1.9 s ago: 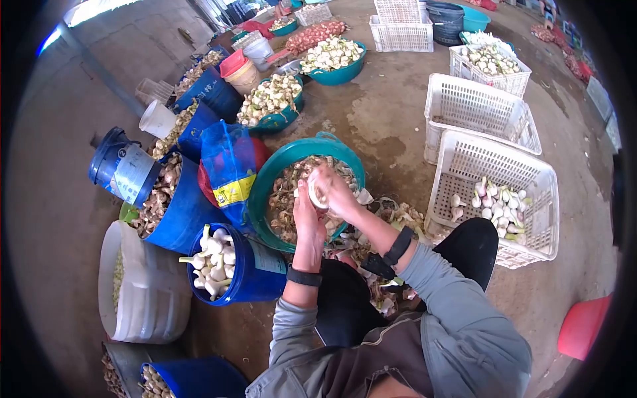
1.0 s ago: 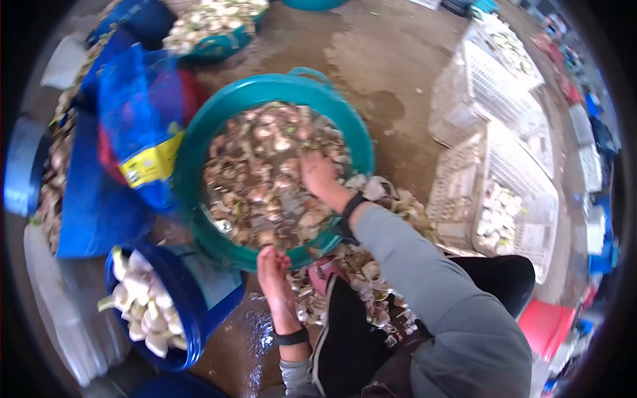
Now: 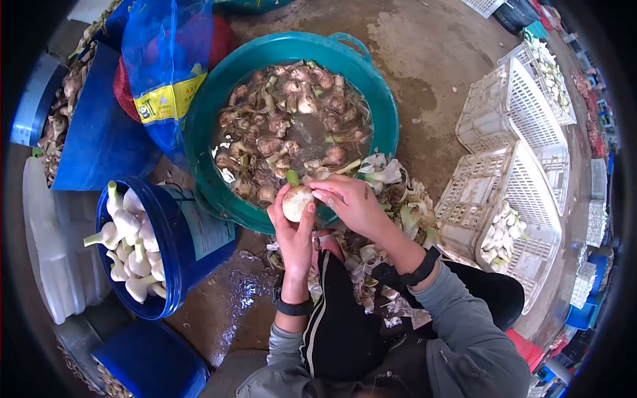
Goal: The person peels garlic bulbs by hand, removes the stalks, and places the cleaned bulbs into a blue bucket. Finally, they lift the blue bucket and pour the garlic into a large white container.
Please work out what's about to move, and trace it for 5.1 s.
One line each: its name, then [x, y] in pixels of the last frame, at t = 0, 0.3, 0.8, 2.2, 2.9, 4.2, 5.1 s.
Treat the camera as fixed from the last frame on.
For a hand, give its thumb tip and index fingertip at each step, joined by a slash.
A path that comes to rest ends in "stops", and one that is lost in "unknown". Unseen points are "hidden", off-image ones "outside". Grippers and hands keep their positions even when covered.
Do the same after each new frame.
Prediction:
garlic bulb with long green stalk: [298, 203] [303, 210] [304, 213] [211, 217] [121, 259] stops
purple-streaked garlic bulb: hidden hidden hidden hidden [290, 193] [288, 219] [294, 220]
left hand: [310, 205]/[288, 186] [318, 215]/[299, 191] [295, 221]/[289, 188] [161, 239]/[167, 224] [263, 197]/[286, 180] [261, 230]/[267, 202] [306, 234]/[286, 202]
right hand: [321, 194]/[313, 185] [324, 207]/[326, 200] [333, 202]/[318, 184] [402, 241]/[400, 241] [304, 199]/[290, 193] [372, 167]/[366, 150] [300, 208]/[300, 205]

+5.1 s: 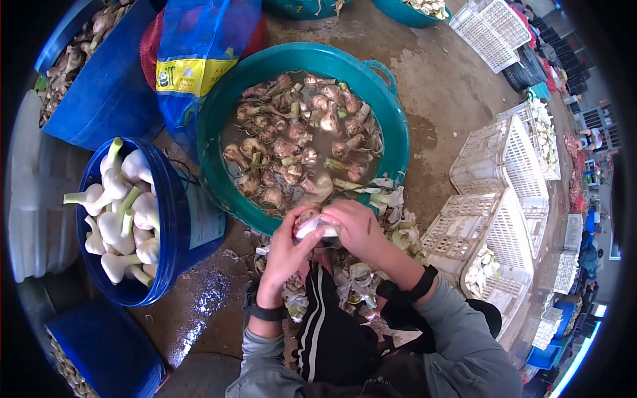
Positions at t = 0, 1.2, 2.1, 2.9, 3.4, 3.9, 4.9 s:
purple-streaked garlic bulb: [311, 225] [114, 213] stops
garlic bulb with stalk: hidden hidden [308, 209] [303, 226] [307, 210] [307, 222] hidden
left hand: [324, 240]/[307, 206] [147, 221]/[89, 209] [317, 215]/[297, 193] [317, 238]/[298, 198] [310, 234]/[287, 193] [269, 226]/[275, 217] [287, 198]/[288, 184]
right hand: [330, 213]/[328, 210] [337, 169]/[337, 164] [330, 206]/[326, 191] [323, 232]/[319, 221] [331, 214]/[319, 213] [337, 247]/[330, 239] [327, 170]/[322, 154]

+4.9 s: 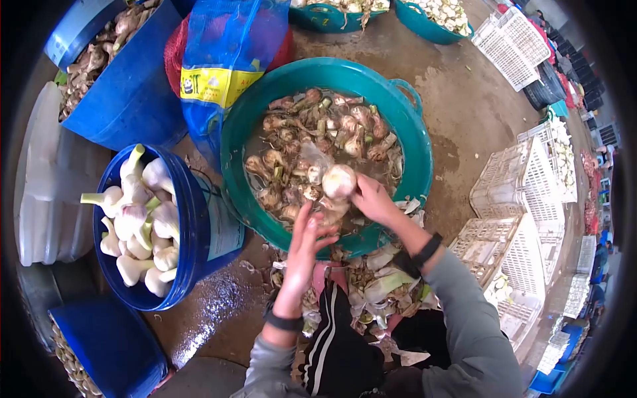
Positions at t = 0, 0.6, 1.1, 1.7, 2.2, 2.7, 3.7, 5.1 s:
garlic bulb with pale stalk: [338, 181] [326, 231] [317, 244] [326, 257] [330, 249] [311, 241] [328, 302] [178, 231]
left hand: [310, 220]/[311, 205] [334, 238]/[316, 213] [307, 244]/[301, 216] [337, 280]/[331, 234] [323, 262]/[311, 230] [298, 242]/[310, 235] [335, 332]/[333, 320] [194, 223]/[173, 188]
right hand: [351, 192]/[346, 175] [348, 226]/[342, 214] [391, 220]/[389, 198] [347, 260]/[343, 253] [349, 245]/[345, 248] [326, 244]/[323, 245] [326, 295]/[304, 301] [382, 154]/[377, 151]

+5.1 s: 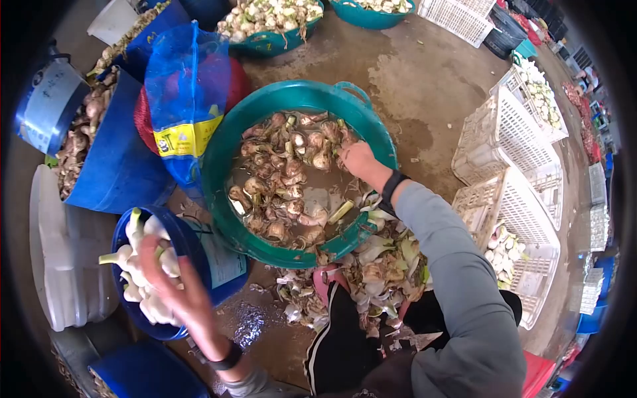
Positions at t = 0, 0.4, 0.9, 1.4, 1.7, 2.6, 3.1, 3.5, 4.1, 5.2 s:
large garlic bulb with stalk: [345, 159] [326, 182] [307, 227] [313, 234] [323, 245] [327, 241] [305, 213] [173, 260] [128, 278] [128, 278]
white garlic bulb with stalk: hidden hidden hidden hidden hidden hidden hidden hidden [304, 195] [289, 248]
left hand: [177, 258]/[158, 237] [296, 222]/[301, 214] [306, 230]/[285, 217] [309, 239]/[295, 223] [303, 250]/[301, 227] [317, 258]/[308, 224] [312, 254]/[282, 226] [148, 285]/[146, 268] [285, 224]/[296, 213] [293, 252]/[279, 237]
right hand: [343, 157]/[339, 155] [339, 184]/[329, 171] [317, 221]/[309, 208] [323, 229]/[320, 223] [362, 200]/[361, 197] [330, 226]/[334, 226] [314, 223]/[310, 220] [364, 268]/[365, 264] [319, 197]/[311, 185] [355, 240]/[351, 232]

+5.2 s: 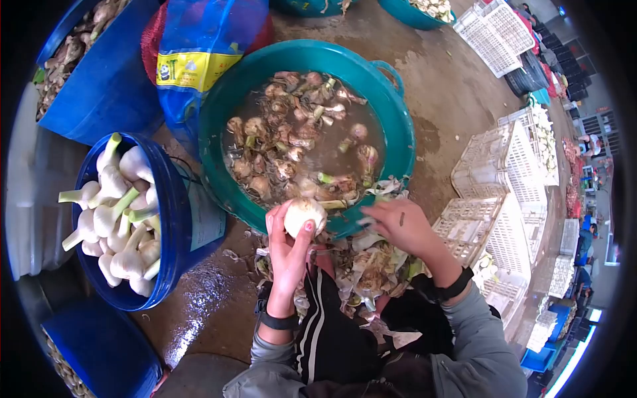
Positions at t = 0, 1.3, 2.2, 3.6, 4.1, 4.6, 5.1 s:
white garlic bulb with stalk: [305, 218] [308, 236] [311, 229] [117, 254] [101, 203] stops
large garlic bulb with green stalk: hidden hidden hidden hidden [321, 168] [304, 219] [311, 225]
left hand: [310, 224]/[293, 203] [329, 249]/[313, 213] [327, 236]/[312, 209] [135, 258]/[86, 237] [297, 213]/[283, 182] [316, 229]/[285, 203] [324, 236]/[299, 208]
right hand: [375, 223]/[371, 214] [331, 236]/[326, 229] [334, 210]/[327, 213] [374, 147]/[381, 126] [328, 189]/[331, 156] [329, 216]/[325, 198] [335, 225]/[333, 213]

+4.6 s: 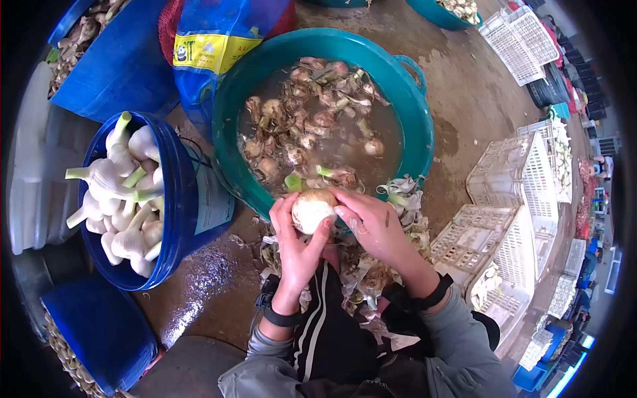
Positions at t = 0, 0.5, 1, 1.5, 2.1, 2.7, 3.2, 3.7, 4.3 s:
large garlic bulb with green stalk: [314, 211] [320, 219] [324, 234] [318, 236] [324, 226] [210, 271] [102, 179] stops
left hand: [325, 223]/[296, 193] [333, 231]/[309, 199] [308, 236]/[318, 202] [334, 251]/[319, 208] [332, 246]/[318, 212] [233, 294]/[196, 258] [145, 238]/[102, 217] [340, 211]/[331, 188] [341, 225]/[321, 193]
right hand: [340, 211]/[337, 191] [345, 221]/[344, 208] [375, 227]/[367, 198] [345, 230]/[339, 224] [345, 212]/[346, 217] [416, 226]/[413, 230] [360, 161]/[360, 156] [350, 206]/[346, 175] [358, 206]/[358, 200]

